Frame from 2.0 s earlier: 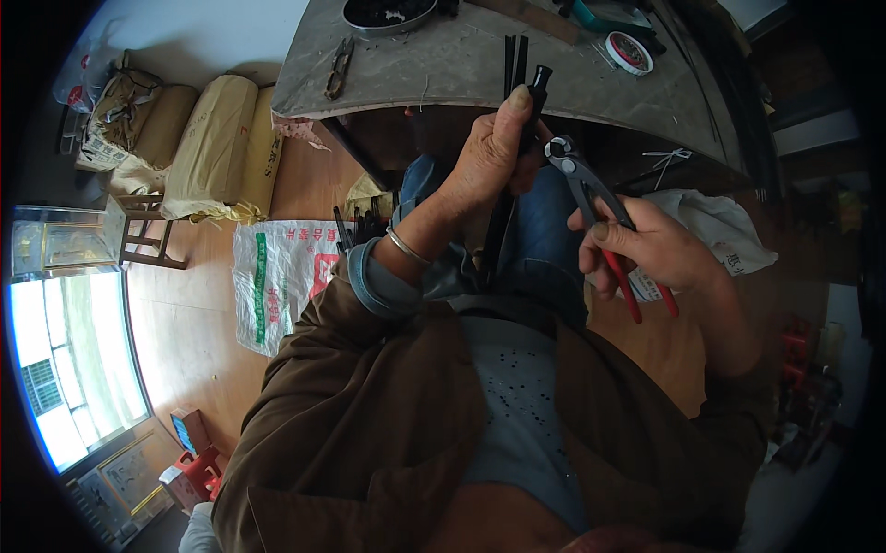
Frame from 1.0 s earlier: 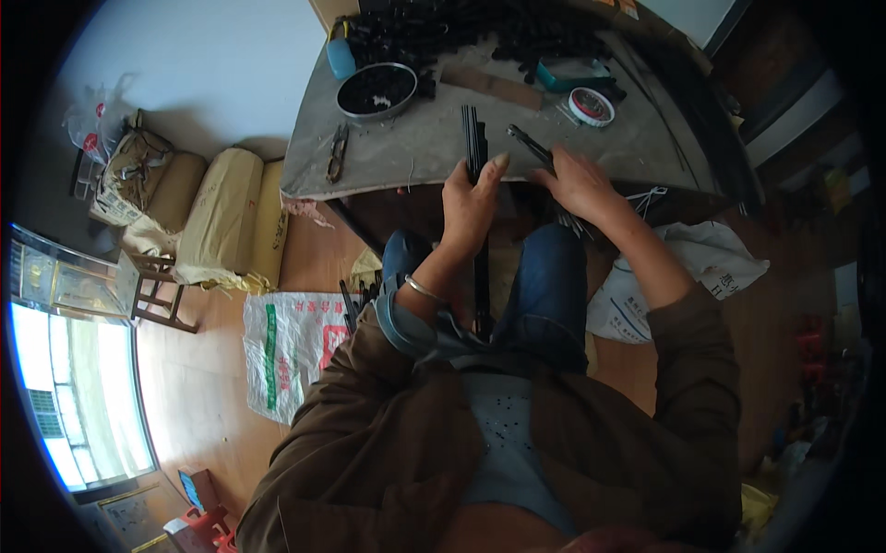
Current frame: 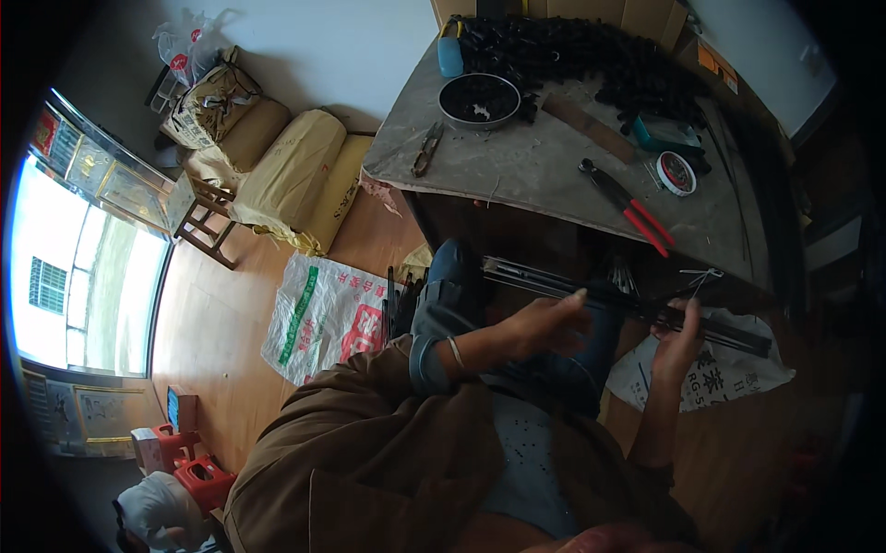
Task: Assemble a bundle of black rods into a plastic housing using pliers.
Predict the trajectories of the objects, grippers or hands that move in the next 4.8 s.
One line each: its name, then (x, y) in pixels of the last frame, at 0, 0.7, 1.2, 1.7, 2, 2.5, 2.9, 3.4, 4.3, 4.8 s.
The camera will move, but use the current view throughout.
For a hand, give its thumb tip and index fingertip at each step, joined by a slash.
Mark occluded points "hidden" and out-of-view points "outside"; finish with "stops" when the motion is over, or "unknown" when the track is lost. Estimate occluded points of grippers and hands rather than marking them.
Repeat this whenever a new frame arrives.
bundle of black rods: (620, 306) (544, 307) (544, 313) (557, 285) (545, 281) (538, 280) (533, 278) (540, 286) (548, 293) (547, 295)
small black plastic cap: hidden hidden hidden hidden hidden hidden (551, 189) (557, 214) (579, 228) (574, 220)
left hand: (579, 289)/(588, 310) (587, 256)/(597, 250) (592, 268)/(577, 280) (587, 209)/(588, 223) (530, 130)/(531, 130) (474, 106)/(478, 106) (538, 173)/(549, 188) (548, 196)/(567, 211) (575, 209)/(585, 215) (558, 204)/(578, 211)
right hand: (687, 301)/(673, 303) (559, 276)/(569, 271) (569, 296)/(563, 288) (569, 249)/(566, 245) (565, 251)/(565, 249) (547, 250)/(548, 248) (545, 241)/(540, 244) (556, 246)/(544, 245) (561, 252)/(552, 251) (558, 255)/(548, 253)

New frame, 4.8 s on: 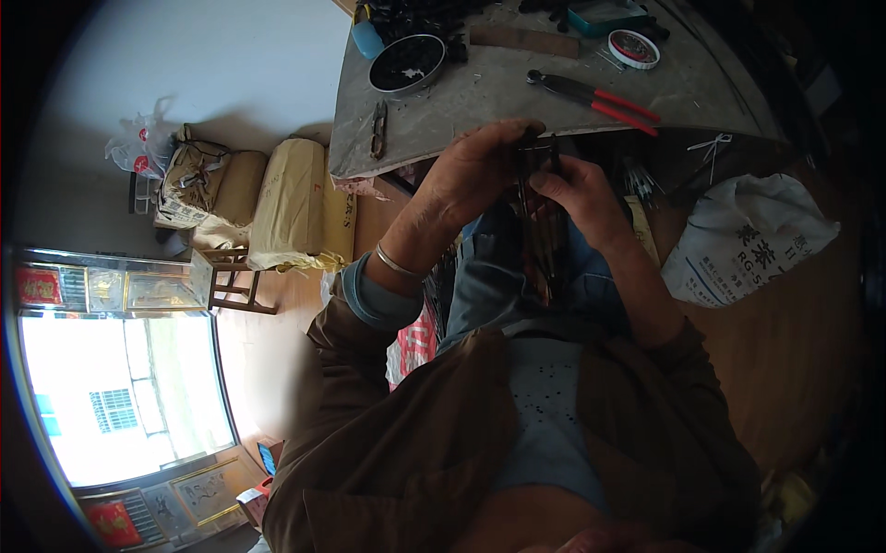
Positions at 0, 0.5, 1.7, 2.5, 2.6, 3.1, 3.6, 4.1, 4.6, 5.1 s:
bundle of black rods: (540, 221) (543, 223) (552, 220) (568, 246) (567, 246) (565, 232) (563, 231) (562, 236) (554, 233) (543, 230)
small black plastic cap: (532, 135) (534, 139) (548, 143) (553, 143) (554, 143) (556, 143) (544, 150) (555, 164) (541, 149) hidden
left hand: (506, 126)/(533, 125) (509, 129)/(536, 129) (548, 157)/(552, 130) (560, 214)/(587, 190) (568, 208)/(594, 184) (569, 154)/(553, 135) (563, 163)/(548, 145) (575, 185)/(574, 172) (548, 149)/(564, 166) (503, 135)/(550, 165)
right hand: (534, 177)/(526, 179) (539, 177)/(531, 181) (557, 168)/(556, 180) (566, 235)/(548, 220) (566, 240)/(549, 228) (556, 178)/(556, 187) (564, 174)/(567, 183) (564, 184)/(564, 205) (565, 191)/(563, 193) (559, 155)/(564, 158)

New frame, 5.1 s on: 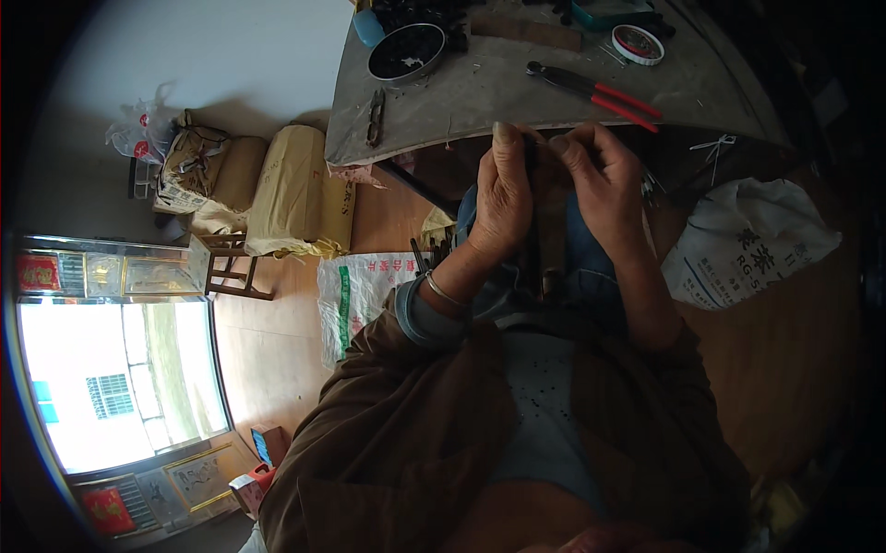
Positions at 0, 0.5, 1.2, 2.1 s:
red-handled end-cutting pliers: (592, 91) (592, 91) (599, 136) (595, 160)
bundle of black rods: (534, 221) (518, 211) (495, 234) (501, 236)
left hand: (496, 124)/(544, 156) (475, 131)/(521, 157) (449, 117)/(514, 148) (468, 113)/(526, 141)
right hand: (553, 146)/(559, 149) (553, 119)/(554, 132) (591, 154)/(600, 151) (609, 186)/(603, 163)

